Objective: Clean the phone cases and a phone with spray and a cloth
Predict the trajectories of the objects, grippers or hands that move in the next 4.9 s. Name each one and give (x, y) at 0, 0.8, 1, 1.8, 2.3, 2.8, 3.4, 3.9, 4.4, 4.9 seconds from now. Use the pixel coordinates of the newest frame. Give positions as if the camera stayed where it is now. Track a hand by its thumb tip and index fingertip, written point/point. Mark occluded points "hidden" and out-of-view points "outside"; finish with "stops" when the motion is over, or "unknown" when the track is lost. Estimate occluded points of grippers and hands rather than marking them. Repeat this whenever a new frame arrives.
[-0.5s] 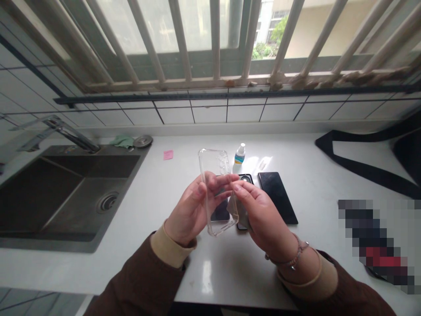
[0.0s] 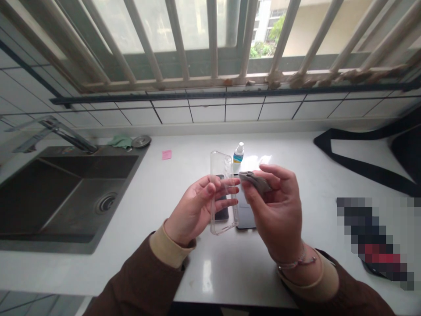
clear phone case: (224, 192) (222, 193) (225, 196) (224, 200) (223, 198) (224, 198) (224, 197) (221, 194) (225, 195) (231, 200)
gray cleaning cloth: (255, 183) (236, 201) (247, 188) (253, 183) (233, 198) (233, 195) (234, 194) (240, 186) (251, 188) (252, 193)
left hand: (215, 183)/(220, 189) (217, 184)/(224, 192) (220, 188)/(227, 195) (214, 183)/(229, 171) (219, 183)/(229, 173) (221, 183)/(233, 175) (221, 183)/(234, 176) (209, 176)/(222, 189) (217, 183)/(226, 195) (226, 189)/(232, 198)
right hand: (246, 185)/(260, 168) (229, 204)/(237, 191) (240, 193)/(251, 183) (248, 188)/(264, 183) (233, 198)/(234, 207) (238, 197)/(245, 213) (235, 197)/(245, 215) (247, 192)/(251, 198) (247, 189)/(245, 182) (241, 193)/(242, 190)

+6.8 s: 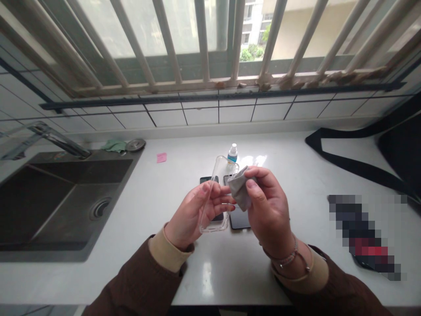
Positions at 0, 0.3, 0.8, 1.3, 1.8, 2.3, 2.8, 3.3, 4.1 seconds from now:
clear phone case: (218, 195) (218, 193) (188, 183) (189, 184) (191, 184) (196, 185) (205, 187) (200, 184) (217, 199)
gray cleaning cloth: (239, 188) (240, 189) (233, 195) (228, 204) (228, 205) (230, 200) (233, 193) (231, 192) (227, 190)
left hand: (210, 183)/(222, 193) (209, 183)/(221, 193) (167, 170)/(191, 180) (165, 172)/(191, 183) (168, 172)/(194, 184) (179, 172)/(200, 186) (193, 173)/(209, 188) (189, 170)/(203, 184) (210, 181)/(226, 175)
right hand: (250, 183)/(246, 178) (253, 179)/(245, 179) (234, 179)/(232, 180) (224, 188)/(223, 188) (223, 189)/(221, 190) (229, 185)/(226, 184) (236, 180)/(235, 179) (239, 176)/(232, 174) (229, 193)/(223, 177)

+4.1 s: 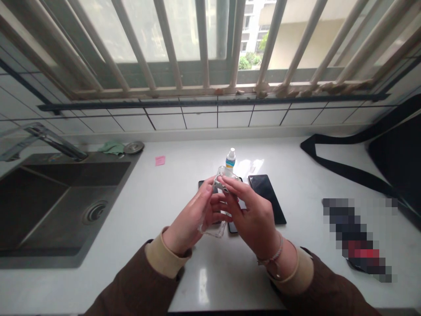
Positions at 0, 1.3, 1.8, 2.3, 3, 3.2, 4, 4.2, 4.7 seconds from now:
clear phone case: (217, 202) (208, 189) (218, 197) (215, 189) (200, 193) (198, 191) (181, 196) stops
gray cleaning cloth: (227, 193) (221, 198) (227, 198) (217, 195) (233, 185) (223, 195) (221, 208) stops
left hand: (211, 185)/(226, 178) (208, 181)/(206, 172) (228, 210)/(224, 182) (224, 201)/(214, 176) (193, 175)/(201, 171) (189, 173)/(198, 171) (180, 179)/(183, 182) (178, 184)/(176, 182) (187, 184)/(183, 174)
right hand: (229, 196)/(223, 180) (230, 193)/(234, 188) (231, 193)/(224, 186) (227, 199)/(220, 195) (239, 178)/(242, 173) (225, 186)/(228, 181) (223, 199)/(221, 187) (221, 198)/(220, 188) (224, 201)/(219, 195)

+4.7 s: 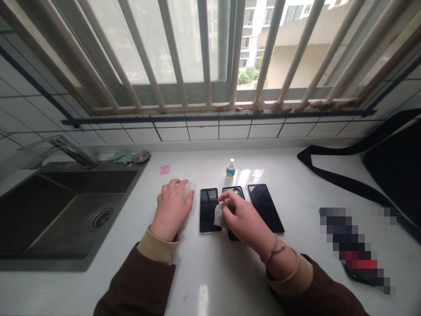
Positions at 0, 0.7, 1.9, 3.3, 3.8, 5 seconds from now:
clear phone case: (186, 202) hidden hidden (183, 193) stops
gray cleaning cloth: (220, 216) (213, 233) hidden (210, 242) (221, 207) (222, 204)
smartphone with light-colored edges: (209, 210) (209, 210) (211, 214) (206, 214) (202, 216) (206, 223)
left hand: (190, 191)/(186, 182) (201, 190)/(201, 183) (209, 192)/(205, 196) (205, 186)/(207, 191) (207, 189)/(212, 190) (222, 205)/(222, 203)
right hand: (224, 208)/(219, 203) (217, 232)/(212, 235) (214, 245)/(217, 251) (215, 248)/(204, 235) (225, 196)/(225, 191) (226, 195)/(231, 192)

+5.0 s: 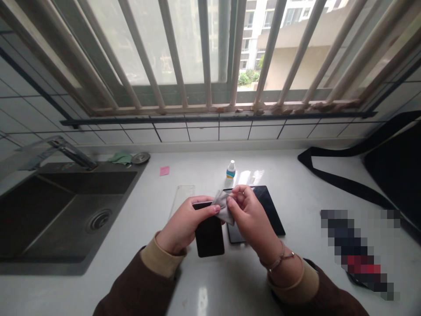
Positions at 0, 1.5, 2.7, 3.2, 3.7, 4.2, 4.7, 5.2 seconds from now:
left hand: (223, 208)/(223, 205) (218, 210)/(221, 205) (217, 208)/(221, 205) (215, 206)/(218, 205) (215, 207)/(220, 203) (218, 208)/(221, 203) stops
right hand: (227, 198)/(231, 194) (230, 194)/(231, 191) (228, 201)/(233, 191) (233, 195)/(235, 190) (233, 191)/(234, 187) (226, 198)/(219, 204) (232, 189)/(225, 195) (232, 192)/(218, 206)

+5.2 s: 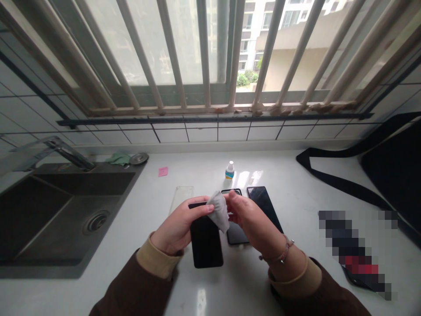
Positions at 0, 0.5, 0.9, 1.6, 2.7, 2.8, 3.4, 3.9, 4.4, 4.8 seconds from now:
gray cleaning cloth: (219, 211) (232, 196) (219, 214) (230, 185) (208, 226) (232, 196) (203, 212) (193, 241) (238, 183) (203, 210)
smartphone with light-colored edges: (206, 236) (204, 219) (193, 206) (209, 227) (198, 208) (200, 212) (201, 217) (195, 208) (199, 222) (198, 214)
left hand: (217, 207)/(218, 205) (184, 181)/(206, 185) (163, 180)/(184, 178) (204, 192)/(230, 207) (191, 186)/(210, 190) (195, 187)/(215, 192) (200, 189)/(216, 192) (186, 186)/(201, 190) (201, 188)/(224, 195) (196, 187)/(214, 187)
right hand: (231, 193)/(216, 207) (236, 186)/(231, 189) (214, 201)/(207, 206) (234, 196)/(227, 188) (221, 219)/(206, 216) (239, 197)/(227, 191) (217, 217)/(197, 211) (207, 244)/(185, 247) (241, 189)/(232, 182) (216, 221)/(199, 213)

